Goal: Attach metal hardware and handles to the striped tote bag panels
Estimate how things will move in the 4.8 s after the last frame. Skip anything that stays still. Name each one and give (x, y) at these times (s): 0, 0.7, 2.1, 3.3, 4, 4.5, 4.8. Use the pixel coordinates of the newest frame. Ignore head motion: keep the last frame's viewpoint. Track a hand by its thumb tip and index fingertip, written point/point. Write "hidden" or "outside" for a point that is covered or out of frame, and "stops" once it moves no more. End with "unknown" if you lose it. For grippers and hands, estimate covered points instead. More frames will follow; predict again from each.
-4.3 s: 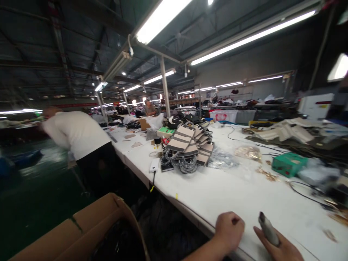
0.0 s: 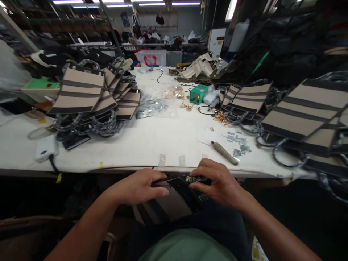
striped tote bag panel with handles: (166, 203) (165, 186) (152, 179) (151, 174) (149, 179) stops
left hand: (167, 191)/(168, 192) (180, 170)/(189, 167) (183, 167)/(184, 155) stops
right hand: (191, 185)/(191, 178) (199, 178)/(197, 175) (191, 160)/(187, 154) (212, 148)/(209, 144) (230, 141)/(230, 142) (187, 153)/(185, 156) (186, 154)/(184, 157)

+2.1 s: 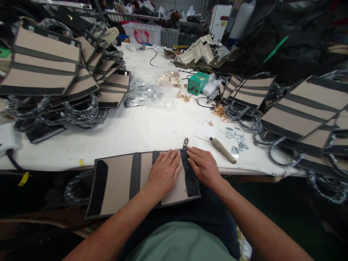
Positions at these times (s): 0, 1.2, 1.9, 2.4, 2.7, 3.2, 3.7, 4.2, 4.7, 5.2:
tape-wrapped awl tool: (223, 150) (223, 150) (223, 150) (223, 150) (223, 150) (223, 150) (218, 146) (221, 143) (199, 145) (192, 145)
left hand: (180, 167)/(181, 154) (179, 165)/(182, 153) (178, 166)/(180, 153) (178, 167)/(179, 154) (178, 168)/(180, 154) (179, 164)/(182, 154) (181, 156)/(181, 157) (182, 156)/(182, 156) (182, 155)/(182, 155) (178, 155)/(178, 151)
right hand: (190, 159)/(185, 152) (213, 147)/(210, 142) (230, 138)/(230, 139) (186, 153)/(184, 156) (184, 153)/(181, 155) (185, 155)/(185, 155) (208, 145)/(211, 137) (230, 127)/(219, 127) (202, 127)/(200, 136) (180, 139)/(182, 148)

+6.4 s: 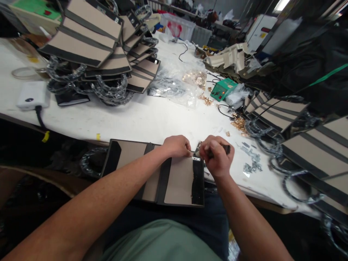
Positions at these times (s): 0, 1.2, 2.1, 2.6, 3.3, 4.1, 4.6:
tape-wrapped awl tool: (213, 152) hidden (221, 150) stops
left hand: (191, 155)/(188, 153) (193, 166)/(186, 158) (183, 206)/(200, 186) (188, 204)/(201, 182) (187, 204)/(202, 183) (187, 202)/(202, 181) (176, 197)/(202, 182)

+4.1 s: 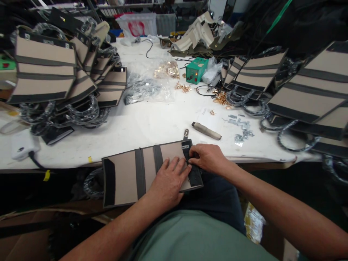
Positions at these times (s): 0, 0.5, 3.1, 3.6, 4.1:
striped tote bag panel with handles: (150, 173) (147, 169) (149, 185) (146, 176) (147, 175)
small slotted metal plate: (185, 146) (185, 147) (185, 155) (182, 149) (182, 149)
left hand: (182, 190)/(191, 168) (173, 189)/(192, 168) (182, 200)/(187, 175) (180, 191)/(187, 171) (181, 190)/(187, 171)
right hand: (191, 161)/(192, 157) (207, 141)/(205, 143) unknown

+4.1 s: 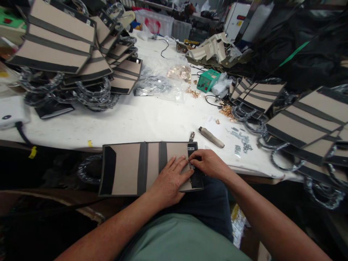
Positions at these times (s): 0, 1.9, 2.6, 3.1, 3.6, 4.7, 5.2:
tape-wrapped awl tool: (212, 137) (215, 153) (209, 154) (205, 155) (207, 154) (187, 161) (199, 159)
right hand: (193, 161)/(189, 162) (230, 133)/(225, 142) unknown

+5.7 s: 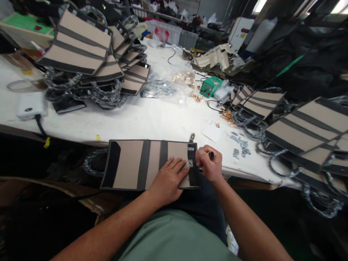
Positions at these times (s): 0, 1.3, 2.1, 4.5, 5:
striped tote bag panel with handles: (153, 165) outside (208, 181) hidden (213, 178)
tape-wrapped awl tool: (208, 157) outside (186, 143) (169, 157) (204, 144)
small slotted metal plate: (191, 149) hidden (174, 177) hidden (179, 172)
small metal backing washer: (190, 163) hidden (183, 163) hidden (185, 158)
right hand: (204, 154)/(207, 165) outside/(320, 158) (185, 150)/(187, 146) (160, 156)/(165, 162) (201, 136)/(201, 147)

